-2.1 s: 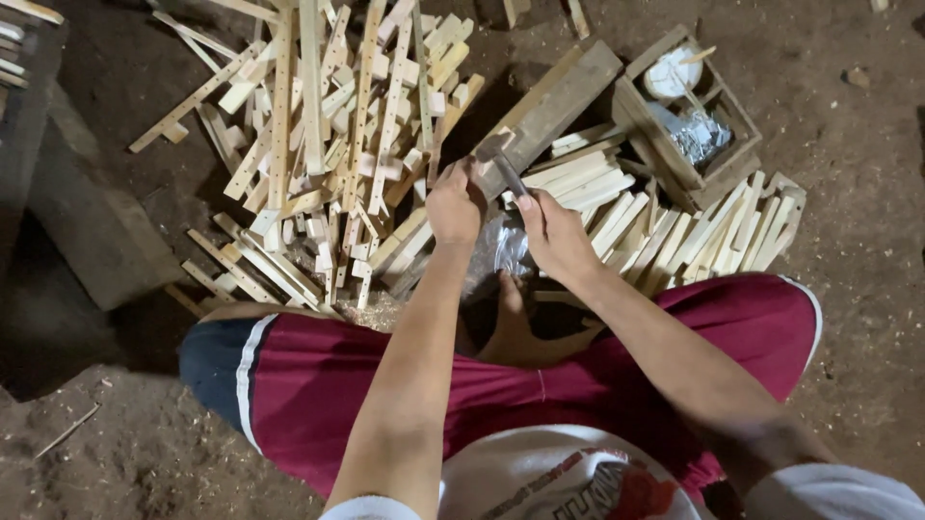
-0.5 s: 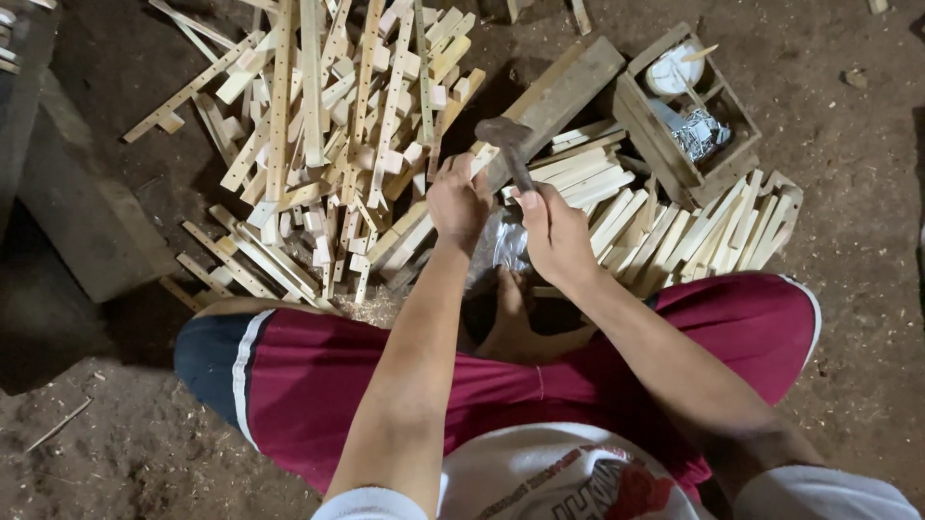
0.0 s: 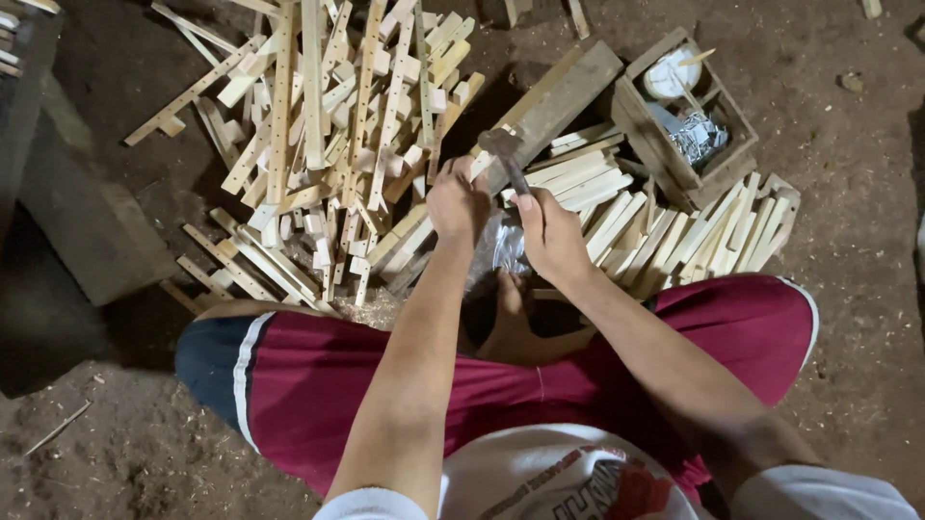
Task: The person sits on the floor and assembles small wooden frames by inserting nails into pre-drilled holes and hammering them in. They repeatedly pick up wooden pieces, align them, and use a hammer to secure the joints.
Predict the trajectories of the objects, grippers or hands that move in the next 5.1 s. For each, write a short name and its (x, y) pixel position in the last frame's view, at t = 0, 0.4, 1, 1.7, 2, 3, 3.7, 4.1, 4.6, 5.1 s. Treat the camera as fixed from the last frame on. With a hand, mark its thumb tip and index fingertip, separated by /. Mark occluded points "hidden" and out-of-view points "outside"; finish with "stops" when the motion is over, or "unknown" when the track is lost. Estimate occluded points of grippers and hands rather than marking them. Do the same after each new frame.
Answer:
metal hammer: (515, 173) (536, 152) (548, 155) (548, 155) (548, 155) (561, 149) (539, 189) (526, 196) (526, 187) (535, 188)
left hand: (482, 177)/(472, 173) (486, 174)/(473, 167) (492, 179)/(479, 168) (493, 176)/(480, 162) (493, 169)/(485, 157) (475, 173)/(480, 169) (479, 191)/(480, 167) (486, 175)/(487, 167) (478, 189)/(471, 170) (466, 194)/(466, 190)
right hand: (526, 198)/(515, 202) (534, 176)/(540, 188) (618, 154)/(619, 151) (721, 125)/(727, 141) (559, 162)/(557, 156) (550, 163)/(559, 159) (549, 215)/(539, 214) (534, 218)/(530, 226) (531, 207)/(530, 216) (543, 215)/(535, 225)

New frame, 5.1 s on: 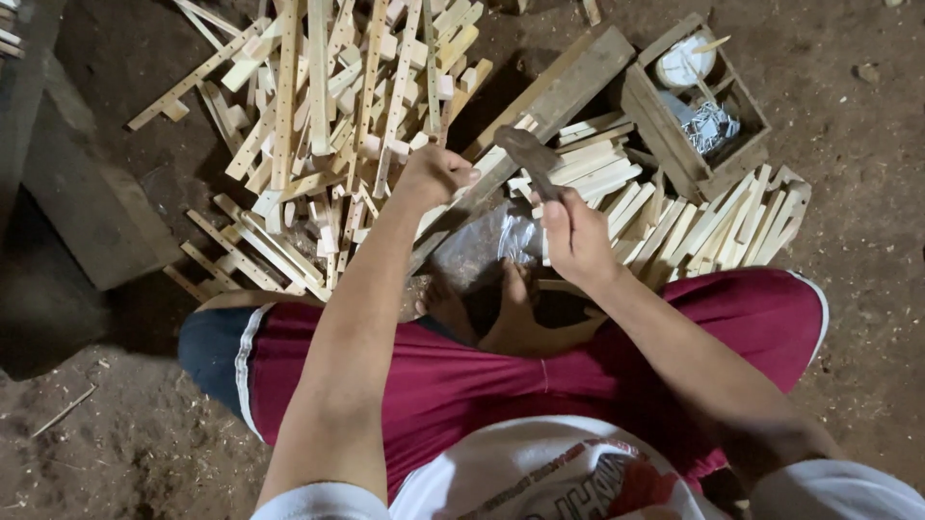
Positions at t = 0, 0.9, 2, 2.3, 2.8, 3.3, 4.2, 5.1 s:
metal hammer: (539, 176) (535, 178) (586, 130) (586, 130) (586, 130) (586, 130) (586, 130) (599, 136)
pale drilled wooden strip with block: (460, 192) (467, 187) (448, 166) (454, 166) (464, 190) stops
left hand: (469, 184)/(470, 180) (473, 184)/(467, 183) (435, 169)/(433, 170) (499, 180)/(479, 158) (500, 174)/(487, 160) (503, 169)/(491, 153) (503, 158)/(499, 153) (495, 156)/(498, 146)
right hand: (547, 205)/(539, 216) (539, 195)/(547, 206) (563, 144)/(555, 152) (554, 148)/(551, 144) (689, 138)/(684, 131) (702, 135)/(696, 132) (523, 148)/(535, 133) (594, 156)/(574, 168)

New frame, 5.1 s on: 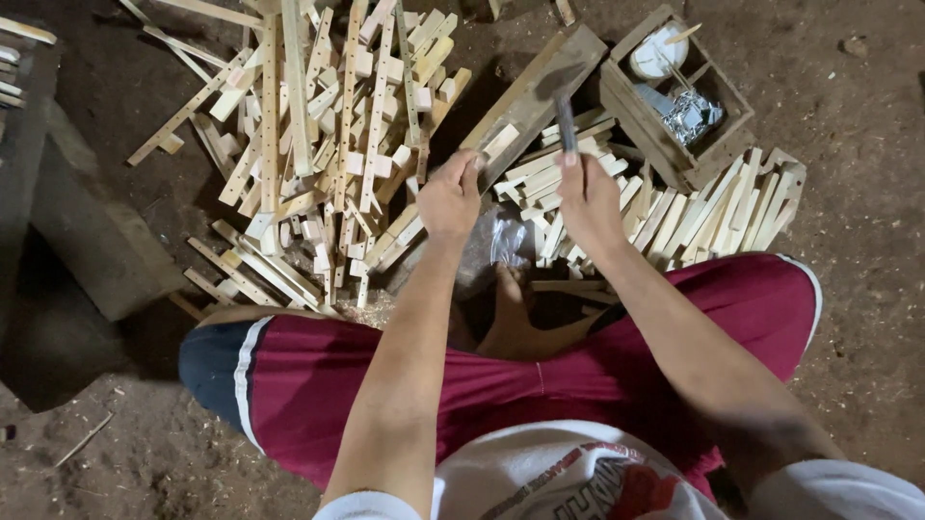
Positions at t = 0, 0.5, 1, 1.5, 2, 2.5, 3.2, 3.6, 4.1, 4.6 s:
metal hammer: (568, 137) (517, 175) (516, 169) (507, 171) (509, 170) (550, 127) (542, 135) stops
left hand: (475, 163)/(478, 154) (475, 176)/(477, 159) (477, 182)/(470, 173) (481, 182)/(471, 174) (477, 179)/(468, 169) (477, 178)/(468, 163) (483, 174)/(469, 165) (483, 175)/(468, 164) (483, 171)/(477, 159) (473, 168)/(477, 160)
right hand: (568, 157)/(552, 170) (530, 201)/(525, 212) (533, 192)/(530, 211) (523, 201)/(521, 212) (522, 197)/(527, 212) (543, 152)/(550, 165) (687, 131)/(686, 129) (701, 115)/(699, 111) (520, 170)/(510, 157) (522, 143)/(536, 126)

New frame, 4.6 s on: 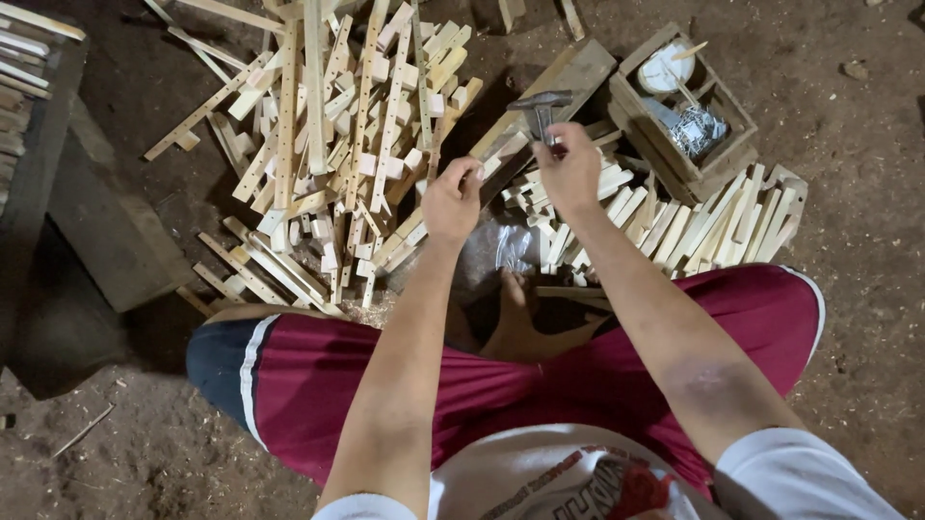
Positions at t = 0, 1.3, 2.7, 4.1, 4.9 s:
metal hammer: (546, 137) (518, 188) (523, 178) (561, 130) (561, 130)
pale drilled wooden strip with block: (454, 202) (451, 206) (453, 199) (480, 195) (465, 186)
left hand: (479, 172)/(483, 165) (478, 187)/(475, 174) (480, 188)/(474, 183) (498, 193)/(477, 157) (486, 183)/(475, 164)
right hand: (527, 150)/(542, 135) (525, 212)/(527, 202) (520, 199)/(537, 205) (514, 154)/(515, 174) (681, 139)/(675, 134)

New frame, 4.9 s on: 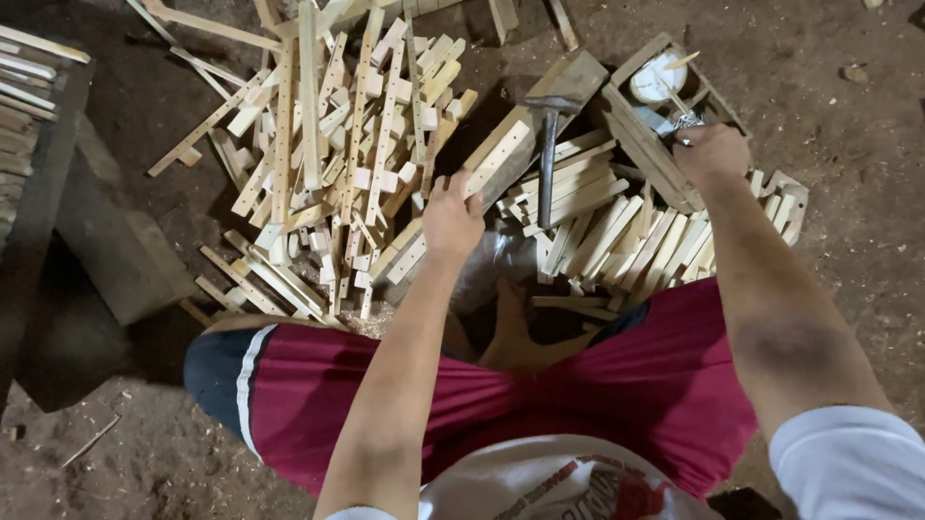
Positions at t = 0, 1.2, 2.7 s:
metal hammer: (548, 153) (548, 153) (518, 197)
left hand: (479, 199)/(468, 180) (485, 191)/(489, 186) (485, 183)/(476, 177)
right hand: (675, 152)/(670, 146) (519, 190)/(519, 183) (522, 220)/(527, 228)

